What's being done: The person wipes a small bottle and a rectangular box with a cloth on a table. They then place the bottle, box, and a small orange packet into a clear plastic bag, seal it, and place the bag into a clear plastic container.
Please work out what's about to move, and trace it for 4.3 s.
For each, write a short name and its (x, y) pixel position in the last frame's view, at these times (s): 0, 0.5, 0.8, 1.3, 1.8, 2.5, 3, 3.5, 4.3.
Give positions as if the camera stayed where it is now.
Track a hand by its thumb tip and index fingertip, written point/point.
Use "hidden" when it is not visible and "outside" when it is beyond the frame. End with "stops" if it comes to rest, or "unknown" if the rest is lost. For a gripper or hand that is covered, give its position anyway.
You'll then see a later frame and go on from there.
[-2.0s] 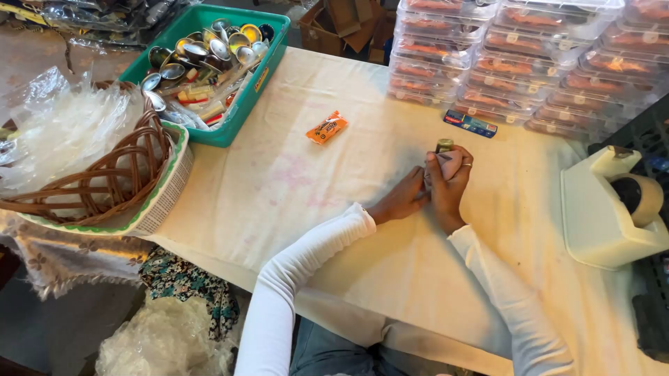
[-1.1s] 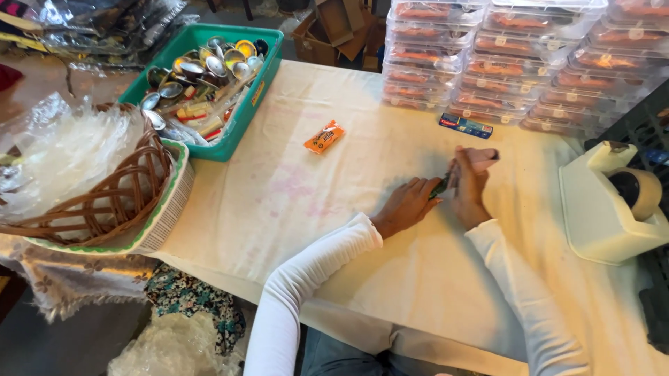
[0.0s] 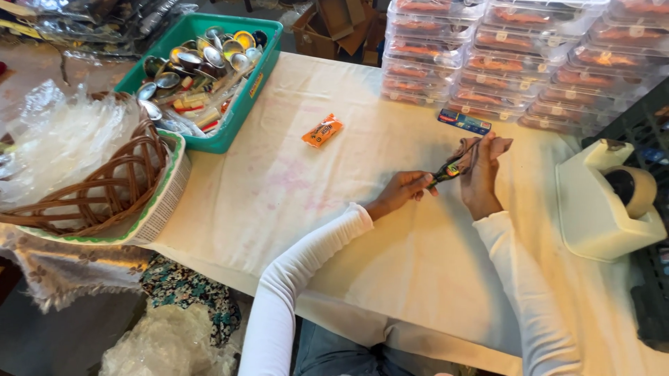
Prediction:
small dark green bottle: (448, 171) (438, 171) (447, 175) (441, 178) (438, 175) (429, 168) (408, 167) (417, 171) (394, 152)
pinkish-brown cloth: (483, 149) (474, 150) (484, 148) (470, 159) (460, 159) (460, 158) (436, 159) (428, 170) (406, 173)
left hand: (428, 176)/(437, 182) (432, 187)/(436, 179) (427, 179)/(431, 177) (427, 189)/(431, 170) (422, 176)/(427, 166) (421, 173)/(418, 150) (404, 160)/(406, 157) (414, 172)/(416, 162) (388, 150)/(375, 134)
right hand: (493, 134)/(468, 142) (454, 142)/(452, 146) (478, 141)/(469, 149) (463, 154)/(458, 166) (453, 158)/(449, 164) (449, 156)/(445, 166) (416, 182)/(444, 140) (424, 175)/(439, 159) (411, 181)/(415, 169)

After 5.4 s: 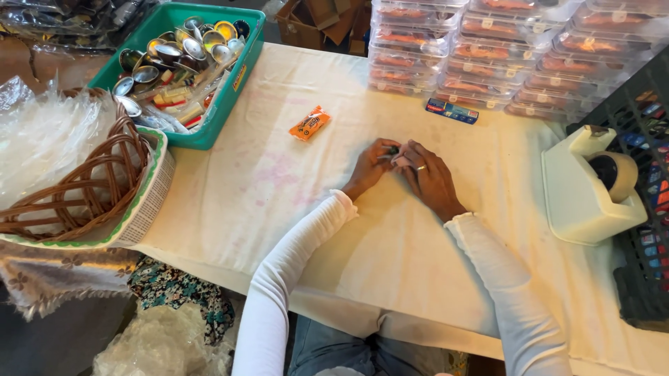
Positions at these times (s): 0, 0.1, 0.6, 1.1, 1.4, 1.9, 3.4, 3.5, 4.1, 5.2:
small dark green bottle: (390, 154) (382, 146) (389, 155) (396, 155) (403, 150) (409, 150) (396, 155) (397, 154) (410, 157) (397, 162)
pinkish-brown cloth: (403, 157) (400, 152) (405, 152) (413, 152) (421, 146) (431, 146) (408, 157) (414, 152) (429, 151) (411, 155)
left hand: (395, 162)/(397, 146) (389, 146)/(383, 139) (396, 160)/(395, 148) (400, 162)/(400, 149) (399, 151)/(394, 152) (400, 159)/(398, 145) (397, 149)/(394, 158) (396, 148)/(394, 155) (402, 163)/(402, 152) (396, 151)/(398, 144)
right hand: (403, 168)/(406, 151) (404, 165)/(406, 152) (412, 160)/(413, 148) (419, 155)/(420, 145) (426, 152)/(430, 143) (440, 150)/(442, 132) (407, 163)/(405, 152) (422, 155)/(424, 147) (436, 151)/(433, 141) (415, 161)/(409, 149)

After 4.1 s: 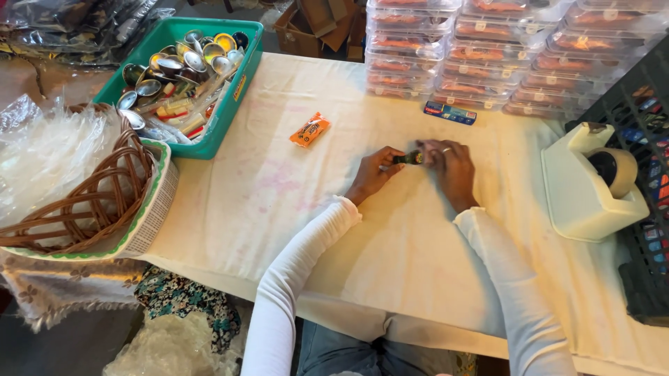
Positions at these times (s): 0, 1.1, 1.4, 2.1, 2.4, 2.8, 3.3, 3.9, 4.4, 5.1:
small dark green bottle: (410, 159) (397, 164) (412, 152) (407, 157) (398, 158) (388, 156) (420, 150) (426, 164) (403, 155) (396, 168)
pinkish-brown cloth: (428, 153) (410, 157) (430, 146) (421, 146) (410, 151) (402, 155) (436, 137) (446, 146) (426, 159) (413, 147)
left hand: (402, 165)/(401, 155) (395, 154)/(397, 147) (402, 164)/(401, 148) (400, 158)/(390, 167) (398, 155)/(391, 172) (395, 151)/(393, 166) (404, 160)/(400, 158) (416, 178)/(409, 169) (395, 152)/(392, 159) (405, 170)/(404, 165)
right hand: (435, 153)/(431, 142) (414, 162)/(408, 151) (436, 151)/(434, 143) (431, 154)/(426, 146) (420, 157)/(415, 147) (405, 168)/(403, 155) (444, 144)/(447, 131) (448, 140)/(445, 140) (421, 159)/(422, 152) (407, 171)/(410, 143)

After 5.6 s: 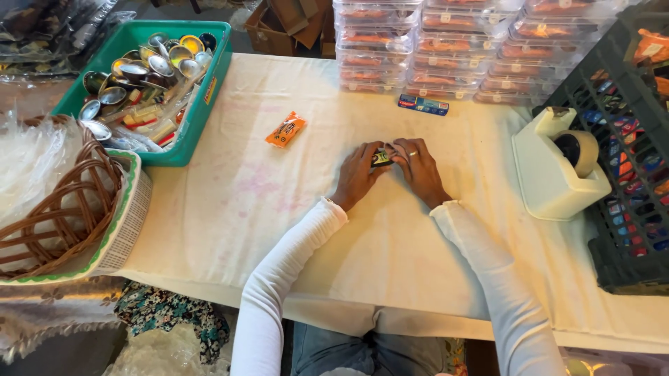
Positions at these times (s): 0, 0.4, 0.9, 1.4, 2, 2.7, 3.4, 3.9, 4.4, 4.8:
small dark green bottle: (380, 158) (376, 152) (382, 160) (306, 131) stops
pinkish-brown cloth: (395, 153) (396, 154) (398, 152) (427, 144) (438, 107) (423, 149) (385, 155) (380, 154) (399, 146) (387, 154)
blue and red toothpaste box: (423, 104) (423, 104) (423, 104) (423, 104) (419, 106) (394, 153) (377, 164) (372, 163) (378, 156) (370, 153)
left hand: (390, 166)/(382, 145) (387, 161)/(378, 143) (377, 165)/(380, 151) (305, 138)/(297, 125) (348, 153)/(349, 147) (376, 167)/(373, 151) (382, 169)/(377, 154) (373, 168)/(375, 151) (378, 166)/(364, 145) (376, 170)/(384, 145)
right hand: (394, 156)/(398, 140) (394, 157)/(397, 142) (398, 151)/(395, 148) (437, 132)/(435, 141) (431, 117)/(449, 101) (410, 149)/(416, 137) (392, 165)/(388, 145) (388, 170)/(382, 148) (406, 159)/(405, 141) (390, 172)/(392, 141)

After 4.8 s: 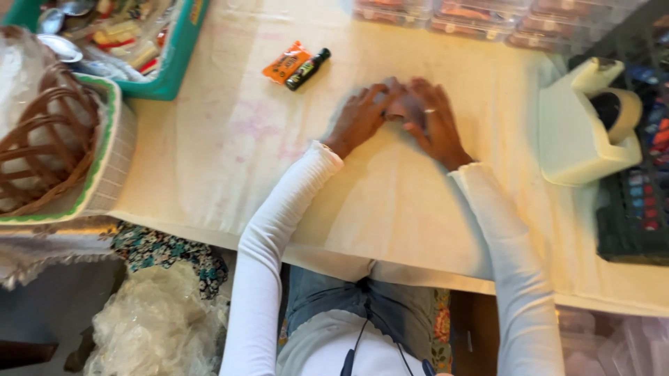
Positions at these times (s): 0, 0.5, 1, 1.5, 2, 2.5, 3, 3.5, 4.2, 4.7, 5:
pinkish-brown cloth: (406, 104) (414, 90) (414, 90) (414, 90) (414, 90) (430, 98) (424, 88) (414, 91) (400, 105) (409, 105) (434, 100)
blue and red toothpaste box: (382, 98) (382, 103) (384, 103) (377, 99) (404, 108) (395, 105) (396, 98) (388, 116) (427, 92) (412, 102) (406, 101)
left hand: (386, 118)/(399, 90) (388, 118)/(405, 102) (390, 117)/(407, 100) (381, 114)/(398, 95) (406, 125)/(426, 106) (401, 114)/(380, 93) (398, 103)/(392, 96) (385, 86)/(400, 106) (396, 95)/(403, 104) (412, 124)/(409, 116) (408, 109)/(409, 97)
right hand: (403, 123)/(410, 86) (415, 124)/(411, 98) (457, 177)/(454, 162) (451, 172)/(450, 160) (437, 151)/(437, 144) (414, 116)/(423, 90) (419, 109)/(418, 81) (402, 114)/(405, 84) (409, 115)/(404, 90) (412, 117)/(405, 92) (432, 97)/(427, 84)

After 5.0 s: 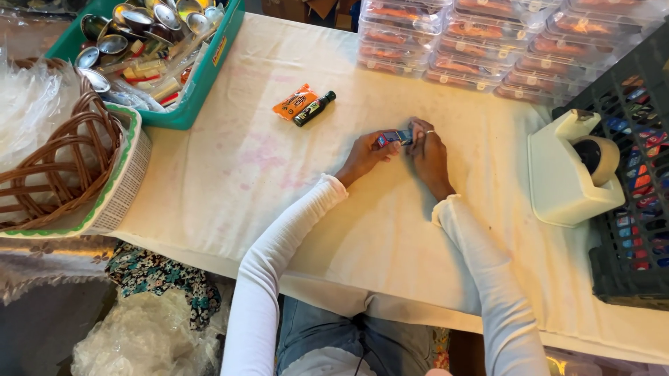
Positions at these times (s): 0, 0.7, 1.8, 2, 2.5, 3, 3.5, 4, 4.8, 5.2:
pinkish-brown cloth: (417, 134) (414, 133) (392, 141) (394, 138) (396, 139) (428, 129) (422, 132) (401, 143) (401, 136) (429, 131)
blue and red toothpaste box: (395, 138) (393, 137) (421, 141) (382, 140) (420, 134) (398, 137) (394, 137) (418, 131) (381, 142) (396, 131)
left hand: (396, 144)/(398, 134) (395, 142)/(394, 130) (390, 153)/(386, 138) (389, 146)/(385, 134) (395, 151)/(388, 134) (394, 146)/(392, 130) (391, 139)/(388, 130) (395, 153)/(387, 118) (386, 146)/(387, 132) (386, 133)/(389, 127)
right hand: (418, 134)/(413, 122) (416, 133)/(414, 125) (393, 154)/(387, 136) (399, 147)/(393, 128) (395, 151)/(392, 127) (426, 135)/(424, 120) (418, 136)/(417, 120) (397, 152)/(392, 131) (397, 149)/(391, 130) (424, 134)/(431, 114)

